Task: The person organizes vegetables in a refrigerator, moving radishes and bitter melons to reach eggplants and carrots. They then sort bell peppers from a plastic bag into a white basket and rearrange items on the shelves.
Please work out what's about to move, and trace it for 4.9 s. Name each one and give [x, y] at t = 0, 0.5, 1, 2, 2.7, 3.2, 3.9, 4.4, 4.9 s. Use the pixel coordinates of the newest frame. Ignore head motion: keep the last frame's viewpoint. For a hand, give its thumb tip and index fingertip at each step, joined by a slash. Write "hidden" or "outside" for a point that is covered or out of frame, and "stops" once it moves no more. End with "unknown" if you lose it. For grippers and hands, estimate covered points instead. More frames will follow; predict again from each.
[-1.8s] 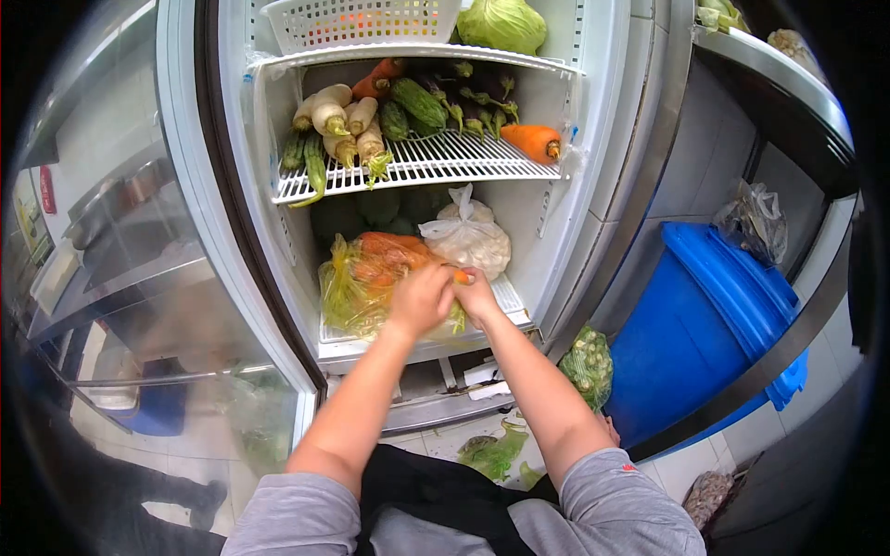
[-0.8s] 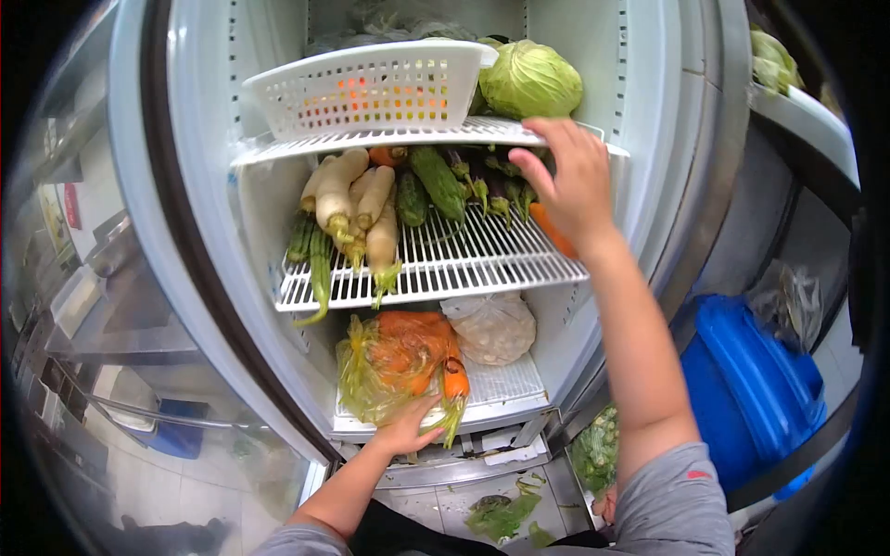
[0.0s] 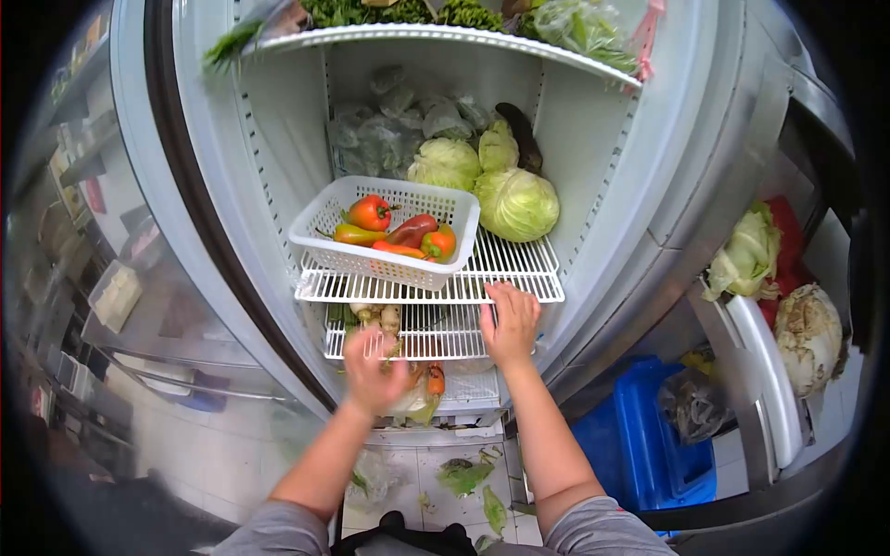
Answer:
white perforated plastic basket: [385, 234] [396, 236] [416, 258] [463, 246] [394, 227] [396, 278] hidden hidden hidden
large red bell pepper: [370, 213] [388, 214] [416, 235] [458, 223] [393, 215] hidden hidden hidden hidden
yellow-green pepper: [357, 235] [365, 231] [377, 245] [420, 253] hidden hidden hidden hidden hidden
dark red-brown pepper: [412, 229] [419, 239] [436, 272] [519, 264] hidden hidden hidden hidden hidden
long orange-red pepper: [399, 250] [395, 258] [396, 290] [488, 299] hidden hidden hidden hidden hidden
small orange-green pepper: [439, 243] [440, 257] [451, 299] [553, 289] hidden hidden hidden hidden hidden
left hand: [400, 356]/[392, 337] [372, 268]/[348, 237] [376, 285]/[351, 232] [401, 245]/[352, 219] [378, 272]/[375, 246] [537, 333]/[546, 310] [388, 524]/[408, 520] [406, 534]/[420, 528] [411, 530]/[425, 526]
right hand: [486, 305]/[490, 283] [485, 316]/[494, 277] [459, 321]/[475, 286] [596, 432]/[655, 371] outside outside outside outside outside

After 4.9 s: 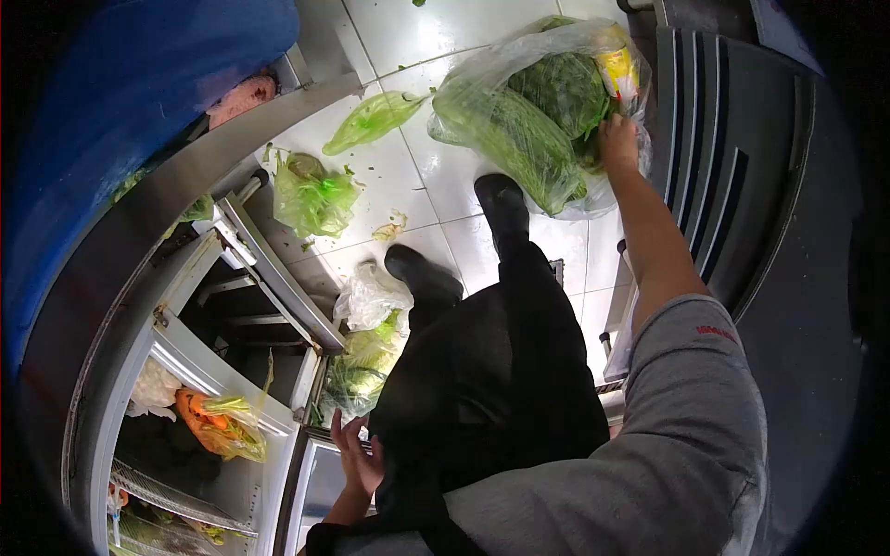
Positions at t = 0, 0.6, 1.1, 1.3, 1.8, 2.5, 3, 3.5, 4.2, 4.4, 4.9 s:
green plastic bag of peppers: [598, 139] [600, 133] [595, 140] [598, 138] [600, 139] [542, 204] outside hidden hidden hidden hidden
left hand: [373, 438]/[361, 417] [374, 431]/[362, 411] [373, 430]/[362, 412] [374, 427]/[361, 409] [378, 427]/[367, 410] [367, 448]/[354, 433] outside/[279, 536] unknown
right hand: [608, 135]/[611, 118] [593, 148]/[585, 138] [598, 151]/[593, 143] [593, 154]/[590, 145] [607, 153]/[607, 147] [581, 249]/[588, 249] outside unknown

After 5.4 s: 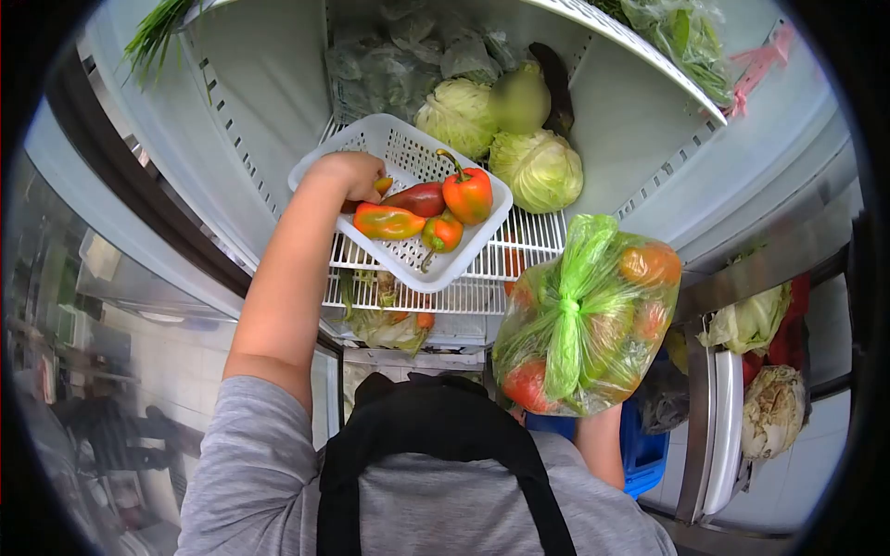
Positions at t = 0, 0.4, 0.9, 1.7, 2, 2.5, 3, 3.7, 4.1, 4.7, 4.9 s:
white perforated plastic basket: [403, 202] [403, 202] [403, 202] [403, 202] [403, 202] [387, 183] [368, 185] [408, 86] [413, 92] [383, 196] [412, 253]
green plastic bag of peppers: [585, 321] [585, 317] [578, 316] [564, 306] [561, 307] [536, 240] [537, 254] [446, 243] [439, 233] [527, 323] [580, 353]
large red bell pepper: [467, 195] [467, 195] [467, 195] [467, 195] [467, 195] [467, 195] [434, 178] hidden hidden hidden [303, 155]
yellow-green pepper: [381, 185] [401, 79] [535, 134] [506, 164] [506, 164] [506, 164] [506, 164] hidden hidden hidden hidden
dark red-brown pepper: [416, 200] [416, 200] [416, 200] [416, 200] [416, 200] [416, 200] [394, 187] hidden hidden hidden [341, 168]
long orange-red pepper: [388, 221] [388, 221] [387, 221] [387, 221] [395, 231] hidden hidden hidden [357, 212] hidden hidden
small orange-green pepper: [442, 232] [442, 232] [442, 232] [442, 232] [442, 232] [442, 232] [415, 215] hidden hidden hidden hidden
left hand: [373, 201]/[380, 175] [417, 68]/[405, 56] [540, 111]/[522, 81] [386, 217]/[379, 182] [403, 218]/[388, 205] [425, 226]/[418, 177] [379, 217]/[378, 211] outside/[365, 10] outside [400, 88]/[349, 130] [484, 211]/[438, 206]
right hand: [654, 318]/[622, 284] [657, 308]/[622, 273] [636, 311]/[614, 286] [634, 320]/[605, 286] [633, 320]/[604, 285] [607, 239]/[581, 214] [606, 251]/[575, 226] [518, 230]/[480, 208] [509, 220]/[471, 197] [575, 277]/[515, 253] [618, 324]/[564, 297]

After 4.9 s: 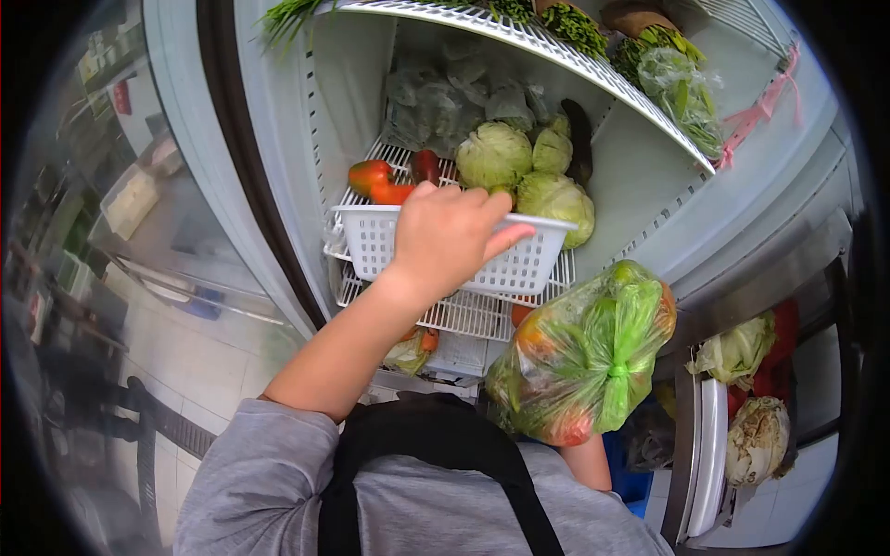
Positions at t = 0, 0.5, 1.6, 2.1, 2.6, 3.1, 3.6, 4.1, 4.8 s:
white perforated plastic basket: [453, 250] [438, 222] stops
green plastic bag of peppers: [581, 354] [582, 292] [449, 211] [441, 211] [441, 194] [456, 163] [451, 163] [450, 160] [480, 187]
left hand: [517, 224]/[481, 214] [443, 293]/[456, 242] [432, 179]/[433, 173] [420, 156]/[412, 176] [378, 139]/[371, 171] [399, 190]/[404, 175] [400, 158]/[391, 139] [417, 141]/[400, 122] [418, 163]/[417, 134]
right hand: [615, 332]/[571, 305] [650, 261]/[608, 232] [451, 182]/[458, 178] [461, 159]/[462, 175] [524, 105]/[510, 126] [420, 188]/[441, 208] [442, 208]/[464, 177] [486, 117]/[485, 109] [501, 153]/[498, 158]

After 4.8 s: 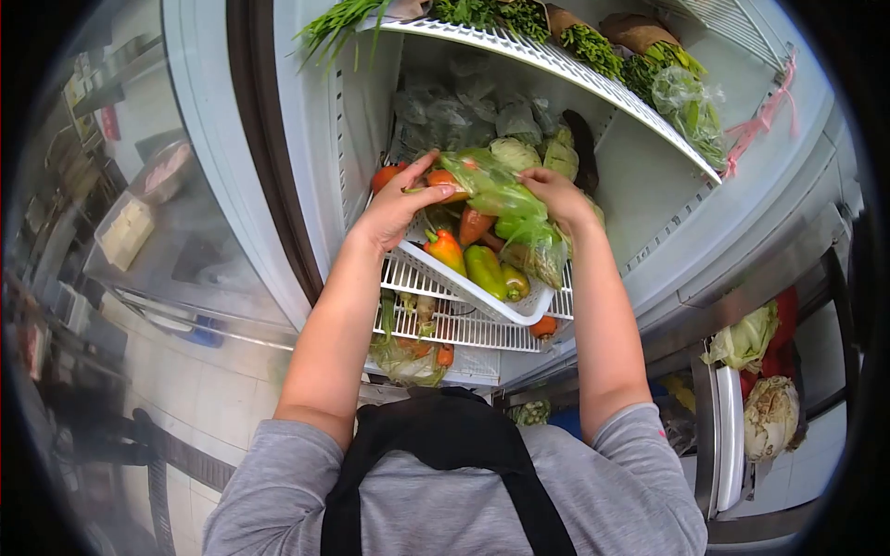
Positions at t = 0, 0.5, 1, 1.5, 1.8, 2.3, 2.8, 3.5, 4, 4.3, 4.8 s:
green plastic bag of peppers: [503, 206] [486, 176] [492, 195] [505, 182] [499, 188] [538, 199] [575, 174] [530, 154] [535, 161] [524, 168] [483, 166]
left hand: [451, 186]/[440, 154] [427, 163]/[423, 143] [447, 182]/[443, 138] [446, 177]/[446, 155] [441, 176]/[440, 161] [507, 221]/[509, 198] [539, 196]/[533, 167] [502, 117]/[502, 106] [514, 179]/[526, 105] [485, 153]/[485, 148] [462, 137]/[479, 135]
right hand: [519, 170]/[514, 174] [531, 120]/[531, 121] [534, 142]/[533, 142] [577, 129]/[559, 126] [553, 128]/[548, 124] [559, 202]/[559, 190] [570, 184]/[570, 173] [527, 156]/[519, 152] [531, 150]/[513, 149] [551, 164]/[552, 157] [489, 230]/[514, 185]

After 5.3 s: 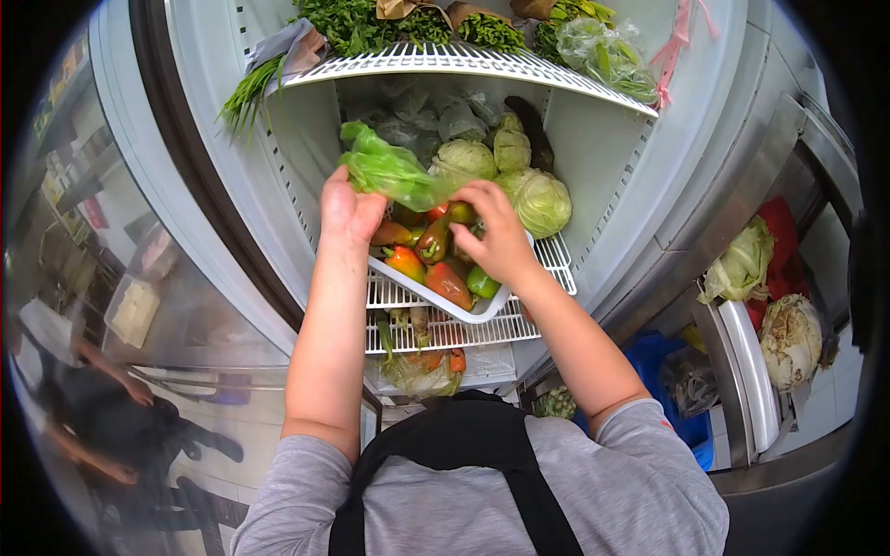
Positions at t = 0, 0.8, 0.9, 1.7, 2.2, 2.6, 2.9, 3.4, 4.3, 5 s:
white perforated plastic basket: [442, 253] [442, 253] [442, 253] [442, 253] [442, 253] [443, 249] [458, 265] [463, 262] [476, 273] [464, 262]
green plastic bag of peppers: [388, 170] [409, 170] [423, 175] [602, 257] [556, 414] stops
large red bell pepper: [351, 211] [351, 211] [351, 211] [351, 211] [351, 211] [358, 196] [370, 199] [409, 206] [419, 206] [419, 206]
dark red-brown pepper: hidden hidden hidden hidden hidden hidden [403, 190] [403, 191] [403, 193] [360, 136]
left hand: [350, 156]/[372, 140] [366, 150]/[398, 134] [385, 149]/[403, 128] [546, 180]/[521, 175] [517, 208]/[521, 188] [375, 199]/[375, 194] [382, 213]/[367, 195] [415, 195]/[412, 190] [403, 198]/[400, 179] [370, 148]/[351, 125]
right hand: [453, 228]/[453, 196] [429, 225]/[439, 175] [426, 183]/[442, 140] [605, 267]/[617, 252] [560, 404]/[572, 373] [490, 318]/[491, 293] [503, 338]/[502, 320] [509, 334]/[510, 315] [531, 349]/[528, 330] [514, 337]/[514, 314]

